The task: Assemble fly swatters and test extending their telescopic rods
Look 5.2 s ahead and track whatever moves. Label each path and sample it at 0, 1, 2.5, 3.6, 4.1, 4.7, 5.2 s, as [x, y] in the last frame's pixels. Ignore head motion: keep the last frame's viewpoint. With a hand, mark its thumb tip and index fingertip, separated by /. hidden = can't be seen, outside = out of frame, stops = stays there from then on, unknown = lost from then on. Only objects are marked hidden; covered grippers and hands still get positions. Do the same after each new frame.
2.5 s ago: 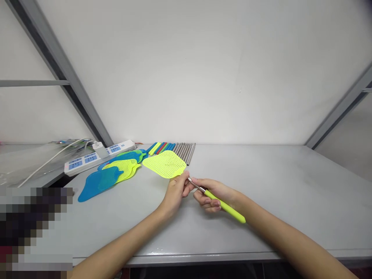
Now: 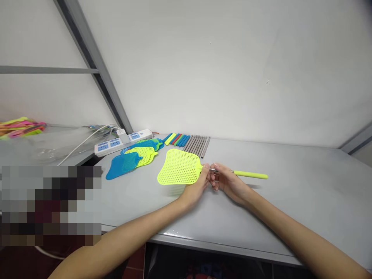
neon yellow telescopic fly swatter: [210, 170] [211, 169] [208, 162] [205, 170] [206, 177] [206, 172] [206, 169]
right hand: [216, 165]/[214, 174] [213, 167]/[221, 178] [222, 161]/[229, 170] [217, 167]/[222, 178] [217, 168]/[222, 181] [215, 167]/[220, 178] [216, 163]/[220, 174]

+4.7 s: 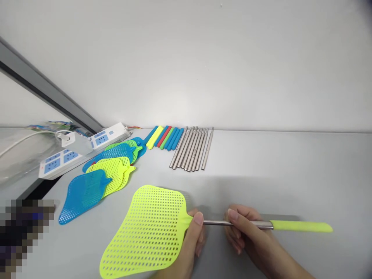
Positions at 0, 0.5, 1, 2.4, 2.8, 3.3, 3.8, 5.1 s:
neon yellow telescopic fly swatter: [212, 222] [212, 218] [212, 217] [213, 215] [217, 220] [213, 244] [219, 218] [223, 208]
left hand: [201, 212]/[198, 246] [201, 209]/[198, 237] [200, 207]/[196, 235] [204, 210]/[203, 240] [208, 215]/[203, 242] [219, 228]/[219, 264] [225, 200]/[231, 227] [221, 197]/[212, 220]
right hand: [228, 212]/[239, 236] [229, 206]/[239, 229] [227, 206]/[236, 232] [230, 207]/[243, 234] [230, 214]/[244, 242] [229, 238]/[240, 264] [239, 215]/[244, 243] [246, 206]/[260, 223]

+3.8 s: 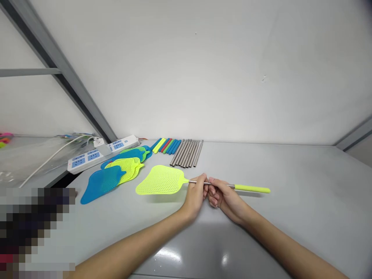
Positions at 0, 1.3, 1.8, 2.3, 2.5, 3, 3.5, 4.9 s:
neon yellow telescopic fly swatter: [202, 183] [205, 178] [202, 179] [199, 181] [200, 181] [203, 177] [200, 174] [199, 179]
left hand: [206, 174]/[210, 190] [204, 172]/[198, 186] [207, 173]/[202, 191] [209, 177]/[214, 194] [209, 177]/[214, 193] [207, 173]/[201, 191] [199, 169]/[187, 183] [199, 172]/[196, 189]
right hand: [213, 178]/[216, 194] [218, 175]/[226, 185] [216, 176]/[222, 190] [214, 179]/[220, 192] [214, 179]/[221, 191] [216, 176]/[226, 188] [219, 173]/[230, 185] [218, 175]/[224, 190]

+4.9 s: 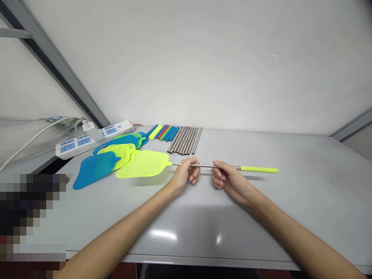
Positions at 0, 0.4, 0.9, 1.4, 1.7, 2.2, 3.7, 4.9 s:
neon yellow telescopic fly swatter: [198, 165] [198, 165] [191, 170] [192, 163] [193, 162] [198, 169] [188, 174] [185, 167]
left hand: [197, 159]/[194, 175] [197, 158]/[195, 175] [206, 164]/[202, 183] [207, 159]/[199, 172] [203, 156]/[195, 169] [204, 164]/[200, 180] [207, 166]/[208, 187] [204, 161]/[200, 175]
right hand: [217, 162]/[223, 177] [217, 161]/[222, 177] [211, 167]/[216, 183] [216, 161]/[226, 173] unknown

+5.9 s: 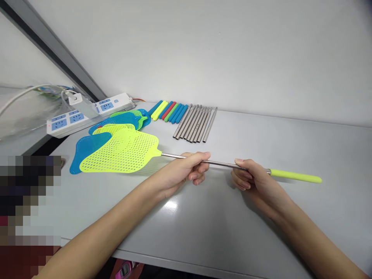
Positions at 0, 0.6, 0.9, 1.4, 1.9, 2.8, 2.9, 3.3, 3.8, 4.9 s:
neon yellow telescopic fly swatter: [199, 160] [203, 157] [204, 155] [190, 165] [194, 178] [181, 185] [180, 185] [171, 189] [166, 183] [189, 164]
left hand: [211, 154]/[200, 173] [203, 149]/[191, 166] [200, 147]/[188, 163] [219, 161]/[207, 182] [229, 175]/[220, 201] [229, 179]/[238, 202] [229, 179]/[238, 202] [232, 181]/[241, 205] [228, 177]/[220, 208] [212, 157]/[197, 176]
right hand: [237, 161]/[252, 179] [242, 159]/[257, 176] [244, 158]/[259, 175] [235, 163]/[248, 183] [227, 174]/[234, 198] [231, 180]/[240, 199] [231, 180]/[240, 199] [232, 179]/[243, 203] [246, 170]/[264, 196] [251, 163]/[266, 183]

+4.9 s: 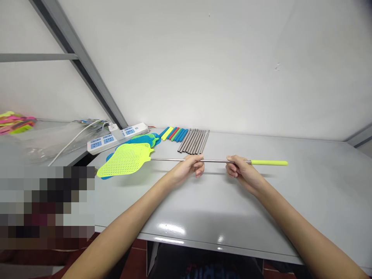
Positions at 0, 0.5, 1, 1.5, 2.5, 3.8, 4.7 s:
neon yellow telescopic fly swatter: [191, 160] [189, 163] [183, 168] [182, 168] [186, 163] [190, 159] [192, 156]
left hand: [204, 155]/[196, 168] [205, 156]/[201, 170] [214, 166]/[212, 184] [213, 168]/[210, 183] [210, 162]/[202, 172] [205, 158]/[195, 165] [198, 154]/[189, 161]
right hand: [229, 158]/[239, 170] [223, 161]/[229, 176] [217, 167]/[216, 186] [216, 170]/[220, 186] [219, 164]/[227, 176] [225, 160]/[235, 170] [228, 158]/[237, 167]

